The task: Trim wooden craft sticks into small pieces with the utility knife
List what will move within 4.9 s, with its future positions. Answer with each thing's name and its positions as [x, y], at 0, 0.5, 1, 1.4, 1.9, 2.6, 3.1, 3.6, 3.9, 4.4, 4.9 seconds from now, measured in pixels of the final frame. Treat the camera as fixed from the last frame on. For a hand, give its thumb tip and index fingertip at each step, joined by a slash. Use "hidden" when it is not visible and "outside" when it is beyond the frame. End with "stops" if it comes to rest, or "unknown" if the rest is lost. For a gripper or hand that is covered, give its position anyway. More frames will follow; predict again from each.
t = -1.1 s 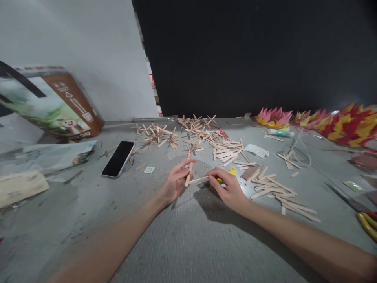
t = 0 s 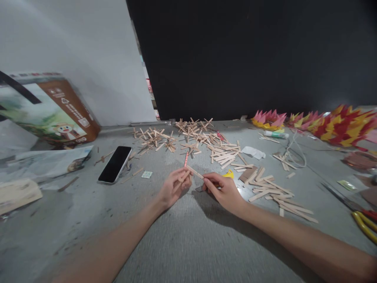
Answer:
wooden craft stick cross: [182, 180] [182, 178] [192, 176] [198, 178] [199, 183] [196, 191] [201, 181] [199, 179] [198, 179] [197, 178] [192, 179]
single wooden craft stick: [196, 173] [195, 173] [200, 167] [207, 163] [206, 163] [200, 171] [204, 166] [203, 165] [202, 166] [201, 170] [214, 162]
left hand: [187, 171]/[191, 176] [183, 166]/[182, 174] [189, 170]/[188, 175] [195, 176]/[193, 178] [197, 180]/[194, 180] [198, 186]/[193, 185] [194, 175]/[196, 164] [205, 195]/[200, 165] [204, 195]/[198, 165] [202, 193]/[198, 165] [198, 178]/[194, 174]
right hand: [205, 180]/[202, 181] [205, 180]/[202, 182] [207, 175]/[203, 175] [214, 170]/[210, 173] [212, 171]/[210, 174] [208, 175]/[208, 179] [212, 171]/[211, 174] [212, 171]/[212, 174] [211, 172]/[210, 174] [209, 175]/[208, 178] [216, 171]/[216, 171]

